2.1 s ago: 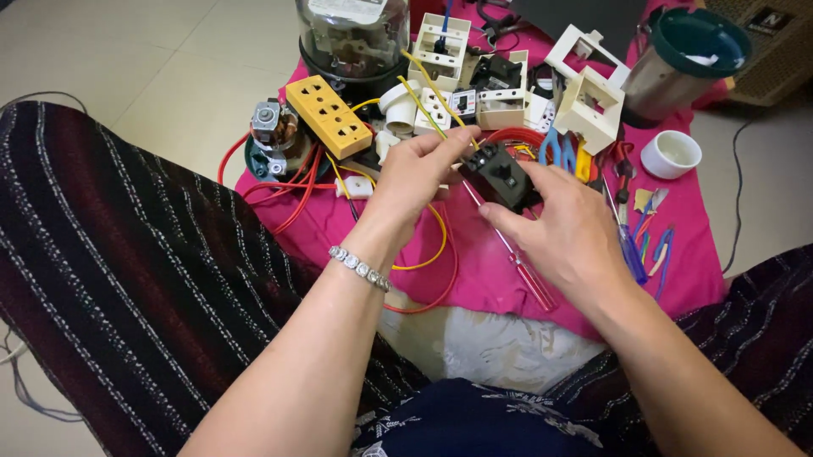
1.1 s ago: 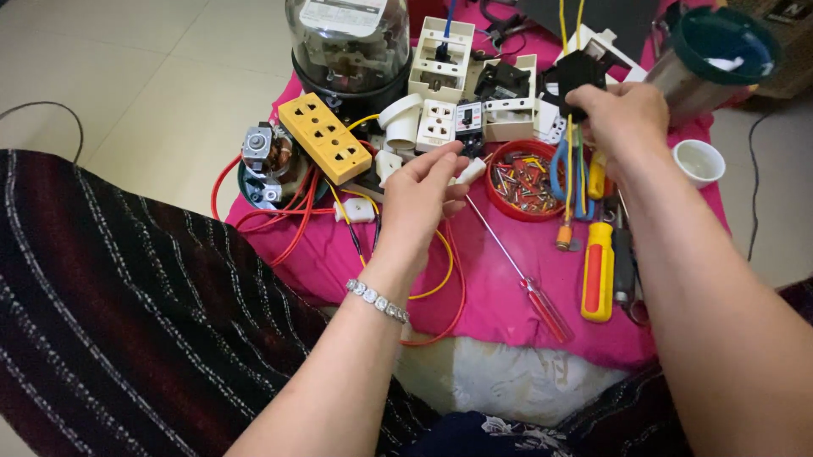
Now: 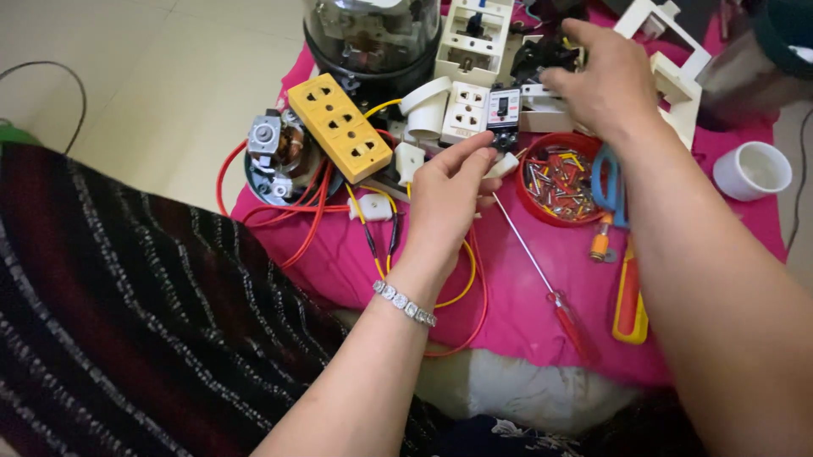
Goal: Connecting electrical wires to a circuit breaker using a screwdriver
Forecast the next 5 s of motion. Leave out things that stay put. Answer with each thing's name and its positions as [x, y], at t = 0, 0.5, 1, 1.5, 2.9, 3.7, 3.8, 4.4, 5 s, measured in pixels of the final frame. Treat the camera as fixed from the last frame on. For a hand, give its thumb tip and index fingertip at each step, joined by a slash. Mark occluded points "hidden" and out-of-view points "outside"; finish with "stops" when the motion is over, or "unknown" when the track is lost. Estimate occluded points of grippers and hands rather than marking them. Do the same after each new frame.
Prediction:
black circuit breaker: [544, 57] [581, 40] [543, 184] [493, 166] [467, 172] [487, 179] [489, 178] [471, 171] [483, 173]
long screwdriver with clear red handle: [555, 298] [555, 298] [555, 298] [562, 307] [585, 329] [583, 342] [587, 343] [609, 339] [611, 334]
left hand: [484, 155]/[493, 137] [483, 160]/[496, 139] [517, 185]/[523, 189] [465, 174]/[475, 176] [440, 191]/[456, 163] [474, 193]/[471, 159] [474, 195]/[472, 162] [458, 185]/[452, 154] [466, 185]/[464, 152]
right hand: [553, 81]/[570, 22] [603, 41]/[613, 10] [561, 231]/[565, 166] [564, 337]/[571, 312] [593, 359]/[569, 316] [589, 361]/[571, 320] [582, 370]/[567, 326] [582, 368]/[591, 300] [604, 357]/[589, 313]

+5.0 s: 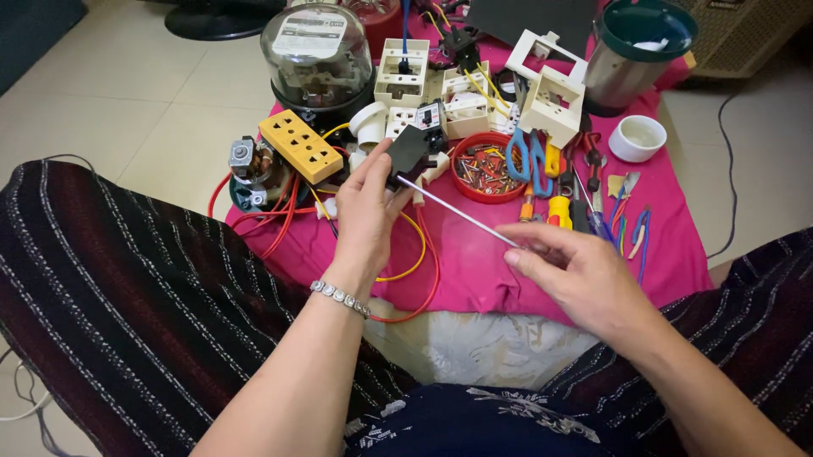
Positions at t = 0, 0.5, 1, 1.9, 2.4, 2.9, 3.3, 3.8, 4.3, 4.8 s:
black circuit breaker: [406, 154] [410, 157] [421, 162] [386, 138] [433, 161] [445, 170] [430, 162] [423, 160] [426, 156] [430, 156]
long screwdriver with clear red handle: [520, 249] [527, 255] [528, 254] [479, 254] [484, 265] stops
short blue wire: [639, 226] [639, 226] [639, 226] [639, 226] [639, 226] [639, 226] [639, 226] [622, 227] [492, 215] [437, 186]
short pale pink wire: [638, 242] [638, 242] [638, 242] [638, 242] [638, 242] [638, 242] [638, 242] [600, 230] [549, 213] [480, 190]
left hand: [384, 154]/[383, 135] [383, 158]/[390, 140] [401, 165]/[401, 149] [370, 147]/[379, 143] [413, 176]/[426, 167] [423, 183]/[434, 181] [410, 180]/[423, 176] [403, 178]/[420, 169] [407, 169]/[420, 169] [415, 165]/[426, 170]
right hand: [514, 265]/[501, 237] [514, 277]/[499, 237] [519, 275]/[508, 241] [470, 259]/[475, 235] [657, 228]/[663, 244] [620, 220]/[640, 241] [640, 218]/[642, 222] [625, 216]/[646, 231] [485, 194]/[491, 186] [445, 200]/[456, 195]

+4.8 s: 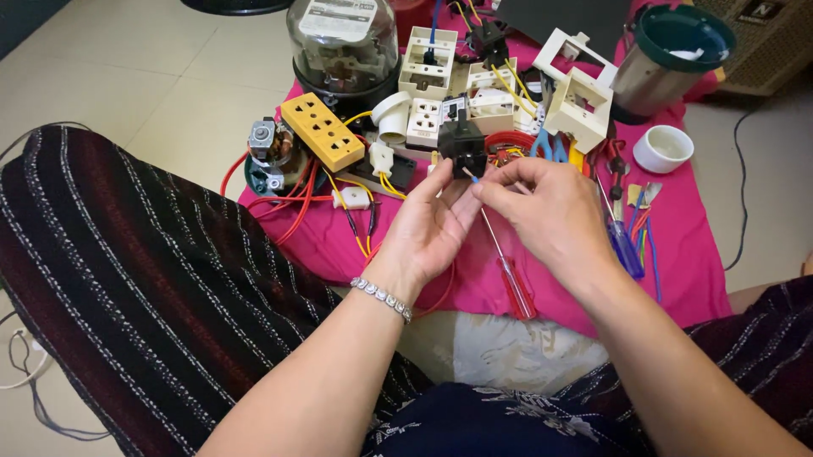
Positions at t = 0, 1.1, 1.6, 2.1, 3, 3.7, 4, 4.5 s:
black circuit breaker: [462, 147] [471, 142] [473, 137] [455, 133] [437, 135] [422, 141] [453, 151] [500, 220]
long screwdriver with clear red handle: [504, 264] [504, 264] [504, 264] [504, 264] [504, 264] [511, 261] [565, 210] [546, 211]
short blue wire: [475, 179] [486, 184] [500, 208] [478, 182] [452, 194] [399, 182] [409, 186] [445, 223]
short pale pink wire: [521, 187] [522, 188] [519, 196] [517, 203] hidden hidden [547, 234] [547, 234]
left hand: [447, 156]/[456, 161] [465, 163]/[450, 137] [460, 165]/[452, 137] [449, 155]/[440, 130] [433, 147]/[419, 123] [393, 142]/[407, 158] [419, 138]/[431, 161] [470, 195]/[475, 215]
right hand: [478, 194]/[488, 190] [486, 194]/[494, 195] [483, 189]/[485, 191] [476, 210]/[485, 204] [519, 213]/[508, 207] [505, 270]/[516, 262] [563, 206]/[552, 211] [520, 198]/[516, 196]

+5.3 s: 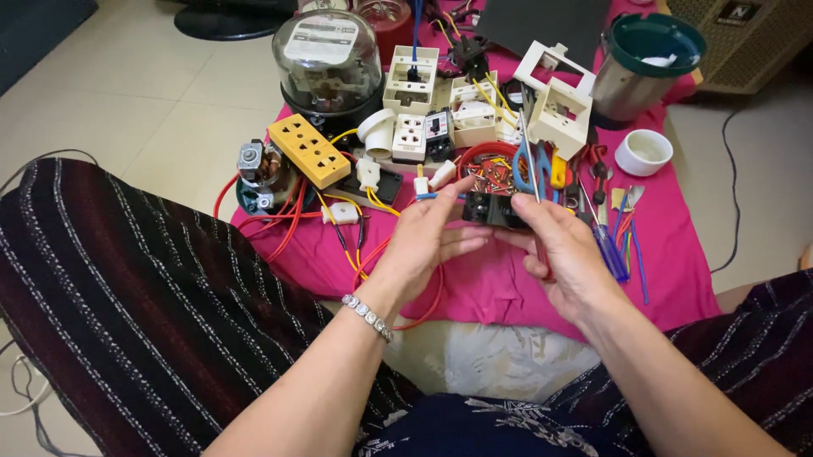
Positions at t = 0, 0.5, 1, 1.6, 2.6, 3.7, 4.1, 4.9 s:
black circuit breaker: [495, 209] [482, 209] [436, 197] [446, 210] [446, 209] [453, 217] [459, 222] [459, 220]
long screwdriver with clear red handle: [539, 209] [531, 209] [543, 271] [564, 280] [559, 277] [555, 305] [568, 302] [548, 302]
short blue wire: [432, 196] [417, 194] [383, 177] [412, 165] [409, 160] [445, 165] [457, 166] [453, 168]
left hand: [453, 183]/[473, 177] [444, 181]/[470, 178] [410, 176]/[428, 177] [431, 177]/[425, 199] [429, 174]/[432, 196] [450, 177]/[431, 196] [460, 187]/[443, 200] [456, 191]/[439, 201]
right hand: [518, 198]/[517, 206] [504, 200]/[509, 195] [528, 288]/[516, 251] [557, 296]/[553, 272] [560, 287]/[545, 268] [563, 290]/[537, 291] [554, 313]/[568, 312] [558, 302]/[534, 302]

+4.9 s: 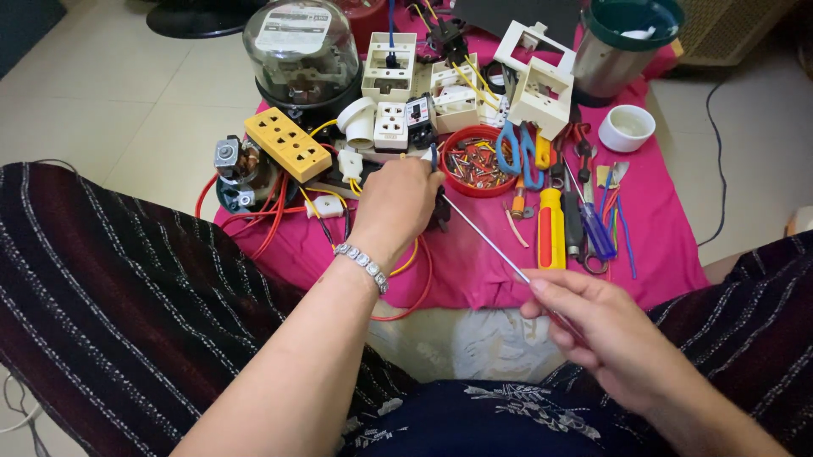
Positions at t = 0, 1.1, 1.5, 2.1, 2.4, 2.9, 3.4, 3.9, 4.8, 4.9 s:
black circuit breaker: [440, 208] [439, 213] [441, 214] [440, 212] [439, 203] [462, 210] [462, 210] [462, 210] [446, 201] [445, 200]
long screwdriver with clear red handle: [532, 286] [525, 290] [524, 288] [554, 229] [531, 226] [545, 211] [565, 209] [584, 303] [552, 289] [551, 286]
short blue wire: [433, 156] [438, 164] [439, 165] [450, 161] [452, 158] [453, 159] [454, 159] [455, 160] [445, 154] [440, 152]
short pale pink wire: [514, 228] [514, 228] [514, 228] [514, 228] [509, 220] [511, 212] [467, 183] [423, 154] stops
left hand: [437, 179]/[420, 190] [439, 187]/[426, 183] [440, 186]/[425, 187] [451, 179]/[447, 181] [439, 179]/[444, 174] [474, 199]/[483, 176] [477, 189]/[488, 180] [431, 180]/[419, 173] [427, 181]/[432, 175] [423, 177]/[425, 172]
right hand: [543, 285]/[520, 286] [526, 283]/[493, 302] [529, 288]/[499, 291] [526, 241]/[531, 237] [511, 238]/[530, 235] [508, 217]/[532, 228] [550, 186]/[533, 211] [576, 313]/[556, 296] [545, 294]/[533, 280] [549, 288]/[533, 277]

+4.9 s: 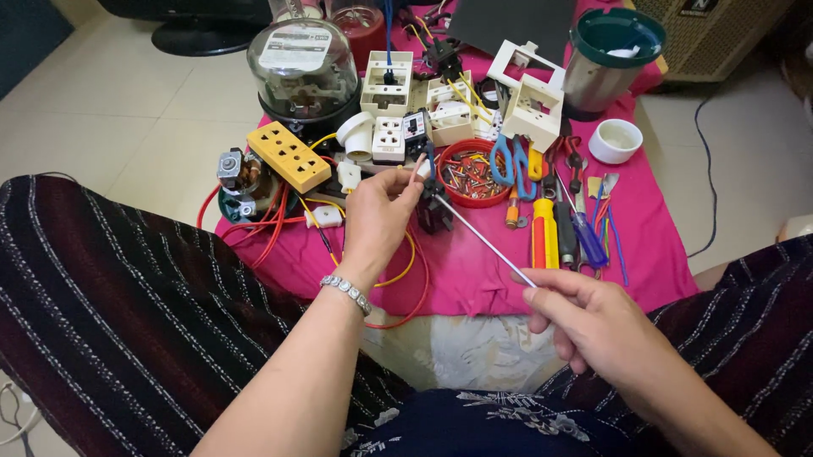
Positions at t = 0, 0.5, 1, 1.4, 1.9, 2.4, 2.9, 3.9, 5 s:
black circuit breaker: [434, 208] [427, 207] [427, 204] [425, 202] [425, 204] [433, 196] [422, 203] [416, 204] [427, 203]
long screwdriver with clear red handle: [539, 291] [523, 279] [514, 273] [514, 283] [512, 290] [512, 295] [504, 286] [525, 287] [527, 283]
right hand: [536, 293]/[522, 283] [524, 283]/[510, 277] [515, 277]/[496, 276] [528, 269]/[487, 269] [512, 277]/[476, 277] [500, 297]/[482, 287] [498, 290]/[474, 283] [518, 304]/[508, 264] [526, 292]/[513, 274]

